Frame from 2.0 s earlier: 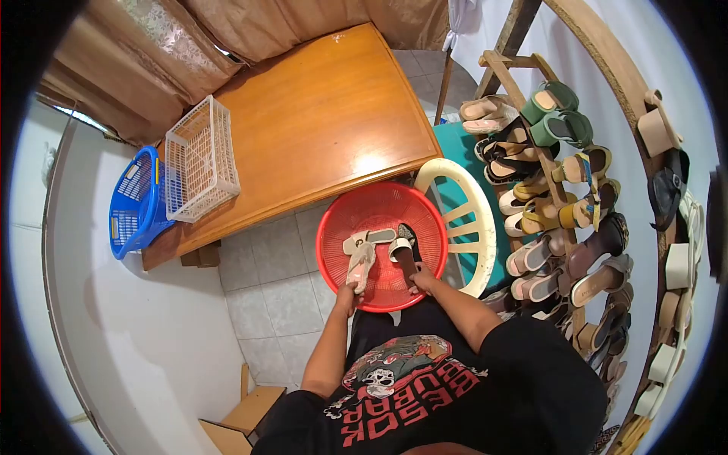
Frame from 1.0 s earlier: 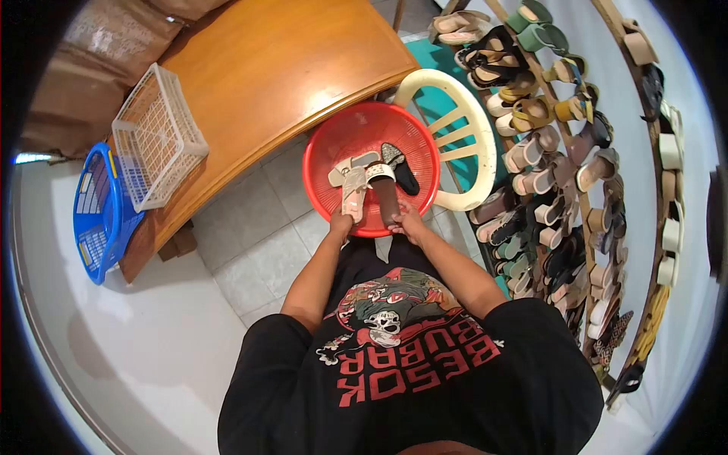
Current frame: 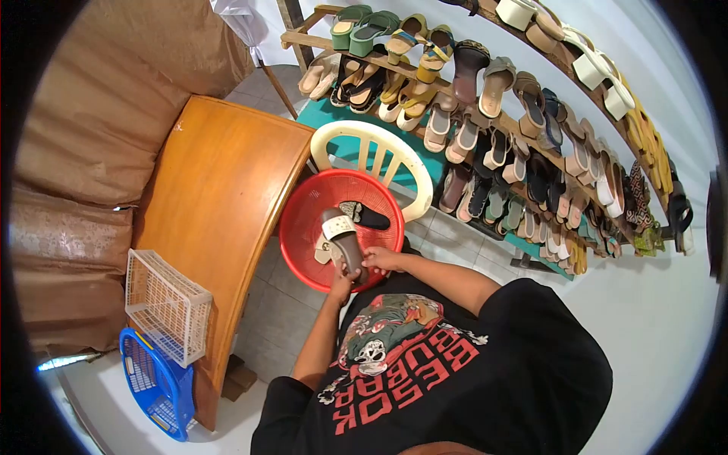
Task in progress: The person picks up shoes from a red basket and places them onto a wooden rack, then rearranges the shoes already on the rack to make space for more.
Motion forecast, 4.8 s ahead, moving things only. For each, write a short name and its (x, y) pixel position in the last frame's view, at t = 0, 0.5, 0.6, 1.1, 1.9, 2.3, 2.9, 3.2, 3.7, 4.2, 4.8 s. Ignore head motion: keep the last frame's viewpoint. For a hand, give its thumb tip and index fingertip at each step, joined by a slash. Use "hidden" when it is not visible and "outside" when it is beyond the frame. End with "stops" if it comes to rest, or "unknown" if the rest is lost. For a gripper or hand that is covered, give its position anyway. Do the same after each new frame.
brown slide sandal with cream strap: (344, 242) (366, 244) (378, 236) (446, 229) (493, 225) (540, 234) (607, 215) (624, 205) (621, 195) (614, 184) (612, 180)
left hand: (359, 270)/(351, 257) (374, 278)/(368, 259) (382, 271)/(377, 251) (448, 267)/(444, 236) (496, 269)/(493, 241) (535, 270)/(539, 245) (614, 231)/(617, 219) (624, 220)/(634, 207) (622, 222)/(633, 200) (619, 219)/(622, 206) (626, 223)/(634, 215)
right hand: (363, 267)/(362, 259) (385, 268)/(385, 250) (394, 257)/(394, 239) (453, 254)/(454, 230) (500, 262)/(508, 234) (545, 270)/(557, 243) (624, 240)/(628, 223) (644, 224)/(644, 210) (642, 209)/(639, 199) (634, 197)/(631, 187) (629, 194)/(627, 183)

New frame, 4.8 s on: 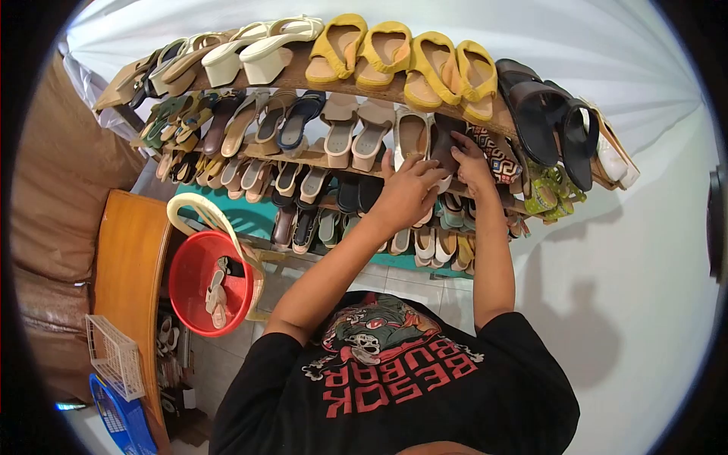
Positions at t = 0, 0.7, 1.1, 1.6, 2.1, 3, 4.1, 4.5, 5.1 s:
left hand: (433, 191)/(446, 172) (426, 203)/(437, 175) (407, 222)/(422, 197) (269, 309)/(271, 297) (226, 320)/(226, 309) (252, 339)/(252, 335) (286, 239)/(281, 231) (285, 238)/(283, 228) (278, 236)/(277, 229)
right hand: (454, 148)/(453, 136) (442, 165)/(449, 149) (434, 174)/(435, 159) (349, 210)/(348, 205) (248, 313)/(247, 305) (284, 288)/(283, 284) (287, 267)/(288, 264) (294, 289)/(297, 287) (292, 289)/(294, 286)

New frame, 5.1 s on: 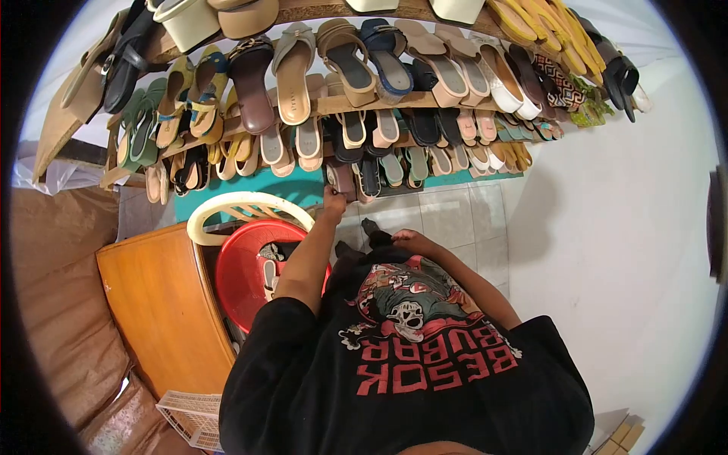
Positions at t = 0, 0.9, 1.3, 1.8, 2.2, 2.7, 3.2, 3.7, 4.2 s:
maroon slide sandal with square buckle: (341, 181) (359, 215) (370, 206) (439, 180) (497, 137) (534, 87) (519, 74) (518, 72) (511, 66)
left hand: (345, 195)/(338, 189) (369, 247)/(367, 230) (370, 229)/(369, 211) (432, 211)/(436, 186) (502, 158)/(499, 140) (538, 98)/(531, 95) (522, 70)/(514, 68) (533, 90)/(512, 59) (519, 97)/(520, 66)
right hand: (394, 245)/(391, 240) (367, 213)/(368, 198) (383, 204)/(382, 191) (453, 197)/(452, 177) (515, 190)/(530, 143) (545, 133)/(551, 111) (536, 102)/(543, 86) stops

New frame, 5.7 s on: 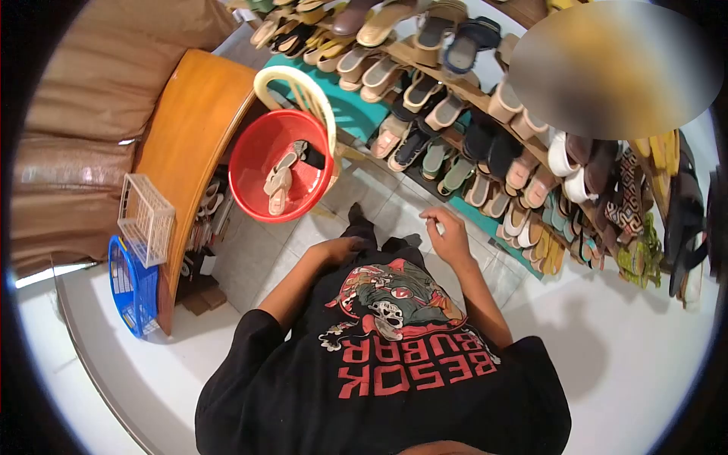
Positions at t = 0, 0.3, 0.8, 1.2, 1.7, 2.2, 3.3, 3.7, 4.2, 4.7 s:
beige mule with pink insole: (279, 191) (279, 191) (279, 191) (279, 191) (272, 189) (280, 186) (278, 199) (285, 198) (296, 193) (314, 187)
left hand: (358, 258)/(367, 242) (356, 236)/(359, 216) (299, 228)/(303, 214) (279, 205)/(282, 198) (263, 202)/(261, 197) (272, 200)/(260, 189) (271, 213)/(274, 207) (278, 215)/(281, 210) (292, 204)/(278, 173) (293, 189)/(296, 170)
right hand: (433, 218)/(429, 214) (403, 174)/(403, 170) (324, 218)/(321, 210) (322, 212)/(321, 203) (308, 186)/(305, 180) (287, 205)/(288, 203) (279, 209)/(282, 201) (283, 209)/(288, 199) (298, 210)/(301, 195) (316, 207)/(320, 192)

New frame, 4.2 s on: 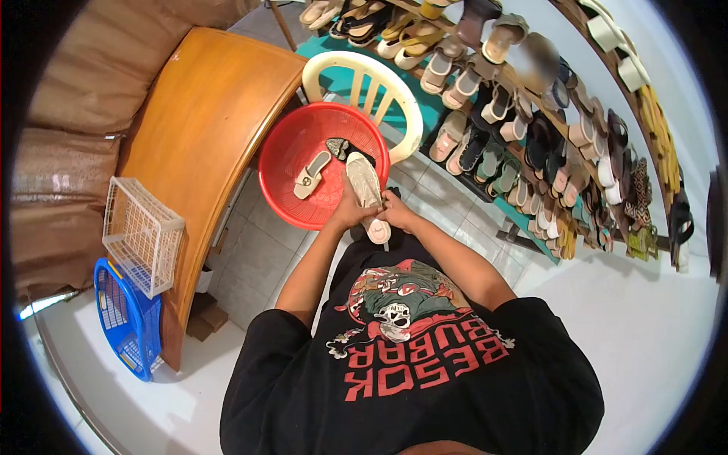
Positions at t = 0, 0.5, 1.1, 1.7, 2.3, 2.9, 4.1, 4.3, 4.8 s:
beige mule with pink insole: (367, 197) (395, 190) (441, 172) (450, 142) (450, 130) stops
left hand: (377, 209)/(348, 174) (387, 193)/(385, 171) (445, 185)/(431, 154) (446, 159)/(437, 141) (449, 143)/(442, 130) (445, 150)/(437, 133) (389, 213)/(384, 205) (382, 203)/(378, 194) (351, 209)/(347, 203)
right hand: (376, 215)/(375, 199) (398, 212)/(395, 195) (445, 193)/(439, 182) (453, 146)/(452, 143) (450, 133)/(445, 138) (447, 153)/(448, 145) (441, 177)/(438, 175) (432, 188)/(429, 188) (411, 210)/(411, 211)

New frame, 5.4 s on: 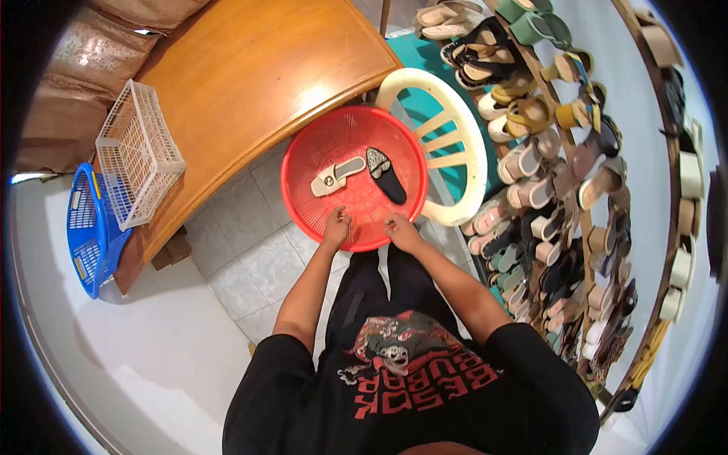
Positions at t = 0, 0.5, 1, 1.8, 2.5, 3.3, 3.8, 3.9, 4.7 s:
cream sandal with gold emblem: (338, 175) (339, 173) (345, 181) (362, 181) (390, 182) (388, 183) (380, 184) (374, 184) (392, 196)
black mule with jeweled toe: (386, 175) (382, 173) (382, 179) (365, 204) (364, 200) (347, 188) (341, 196) (345, 197) (373, 223)
left hand: (350, 216)/(345, 206) (339, 182)/(330, 173) (336, 188)/(334, 187) (340, 179)/(340, 174) (346, 194)/(333, 199) (337, 183)/(318, 183) (321, 178)/(322, 175) (329, 183)/(330, 178) (379, 236)/(377, 227)
right hand: (385, 230)/(386, 223) (400, 211)/(394, 198) (392, 216)/(388, 207) (388, 212)/(390, 193) (400, 198)/(401, 194) (399, 198)/(399, 194) (397, 199)/(396, 190) (390, 200)/(390, 190) (388, 245)/(389, 232)

